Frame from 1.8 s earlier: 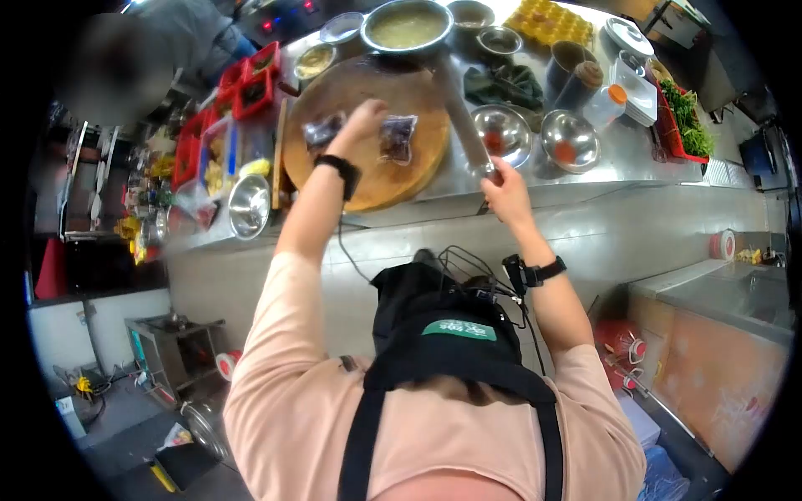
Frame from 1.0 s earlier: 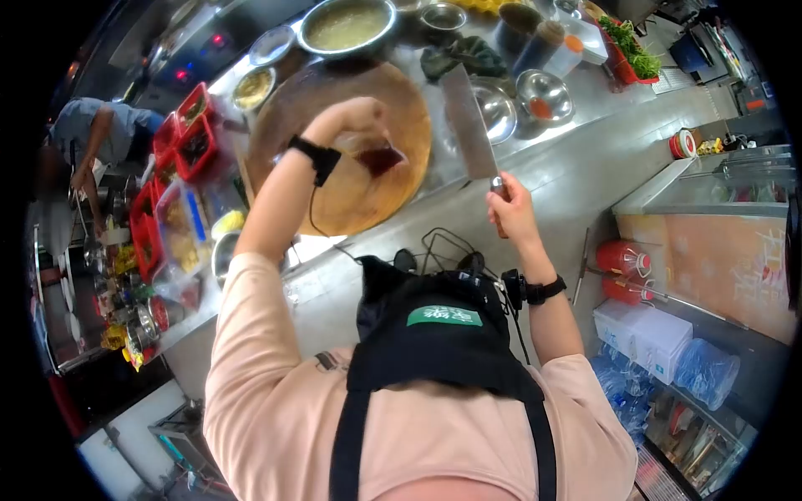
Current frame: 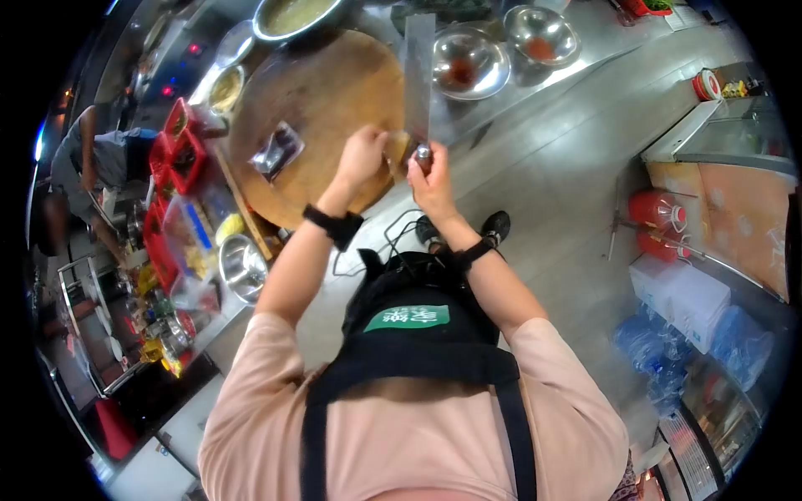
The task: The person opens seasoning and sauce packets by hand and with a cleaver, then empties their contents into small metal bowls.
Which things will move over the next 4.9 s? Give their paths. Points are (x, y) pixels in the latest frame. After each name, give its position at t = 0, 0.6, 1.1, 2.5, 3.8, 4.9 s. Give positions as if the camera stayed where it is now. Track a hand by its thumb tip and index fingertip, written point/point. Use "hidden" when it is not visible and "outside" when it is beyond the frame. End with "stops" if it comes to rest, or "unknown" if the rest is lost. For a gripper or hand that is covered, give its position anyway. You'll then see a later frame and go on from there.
steel cleaver with wooden handle: (419, 83) (414, 97) (402, 104) (410, 87) (349, 80) (345, 82)
clear packet of dark sauce: (399, 153) (424, 146) (417, 142) (430, 139) (357, 219) (518, 164)
left hand: (384, 134)/(382, 142) (390, 140)/(385, 142) (389, 137)/(385, 141) (392, 136)/(385, 140) (345, 217)/(334, 217) (524, 139)/(509, 139)
right hand: (411, 163)/(421, 145) (401, 178)/(412, 157) (391, 173)/(402, 151) (405, 166)/(417, 145) (374, 121)/(366, 113) (529, 138)/(523, 139)

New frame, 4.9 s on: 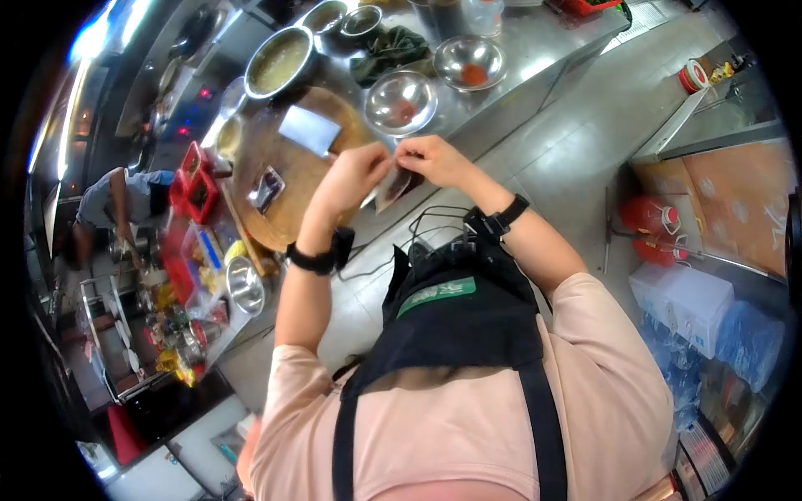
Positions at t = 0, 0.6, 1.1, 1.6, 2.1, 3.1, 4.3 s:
clear packet of dark sauce: (397, 184) (414, 164) (391, 129) (406, 114) (409, 119) (399, 110) (395, 95)
left hand: (389, 164)/(381, 167) (396, 142)/(395, 151) (380, 110)/(378, 110) (381, 97)/(382, 99) (385, 99)/(394, 102) (390, 111)/(403, 110) (387, 106)/(401, 101)
right hand: (399, 162)/(398, 164) (407, 148)/(407, 147) (393, 107)/(394, 112) (399, 89)/(398, 95) (406, 100)/(413, 105) (412, 102)/(397, 87) (395, 77)/(386, 78)

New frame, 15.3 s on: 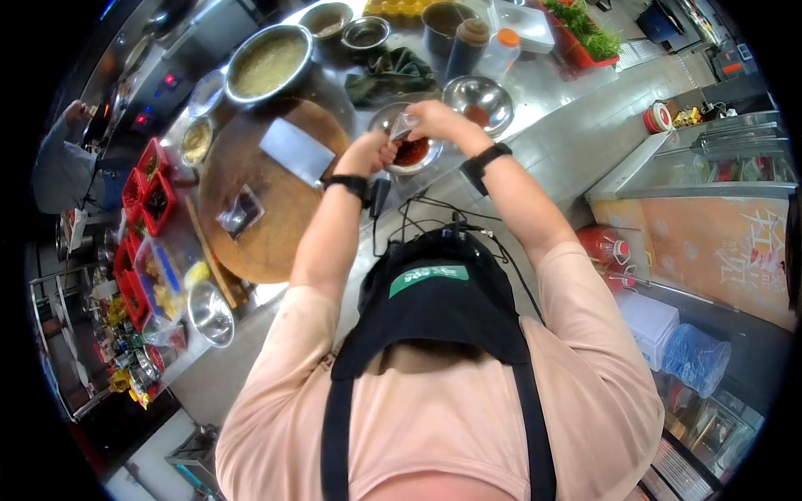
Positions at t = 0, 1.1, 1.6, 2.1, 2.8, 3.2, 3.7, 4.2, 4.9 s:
right hand: (412, 136)/(406, 115) (406, 122)/(401, 121) (406, 124)/(403, 124) (405, 124)/(402, 124) (407, 125)/(401, 126) (406, 125)/(400, 125) (405, 126)/(405, 121) (419, 119)/(413, 114) (417, 125)/(412, 123)

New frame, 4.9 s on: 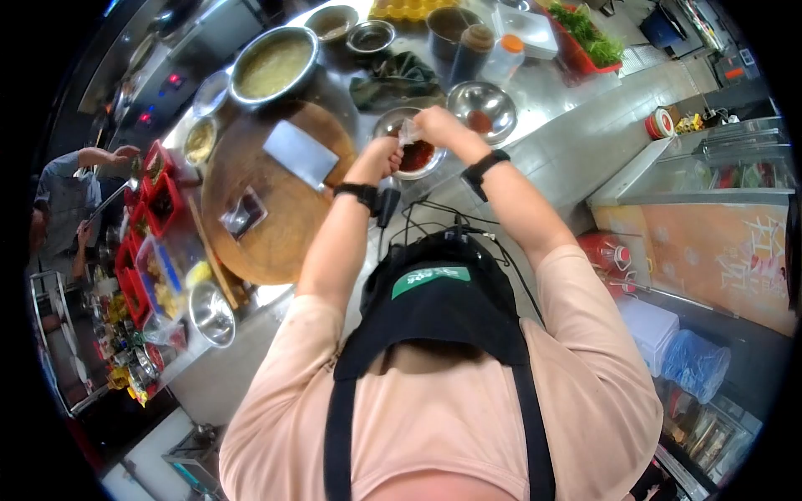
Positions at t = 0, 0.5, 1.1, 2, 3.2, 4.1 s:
clear packet of dark sauce: (407, 133) (396, 134) (413, 147) (492, 50) hidden hidden
clear packet of dark sauce: (243, 213) (243, 213) (243, 213) (243, 213) (243, 213) (234, 197)
left hand: (397, 143)/(401, 144) (404, 142)/(406, 149) (401, 130)/(396, 135) (392, 124)/(391, 138) (295, 207)/(281, 203) (221, 218)/(221, 213)
right hand: (421, 130)/(416, 128) (405, 127)/(401, 126) (429, 147)/(418, 136) (517, 65)/(515, 62) (561, 56)/(549, 46) (321, 193)/(309, 165)

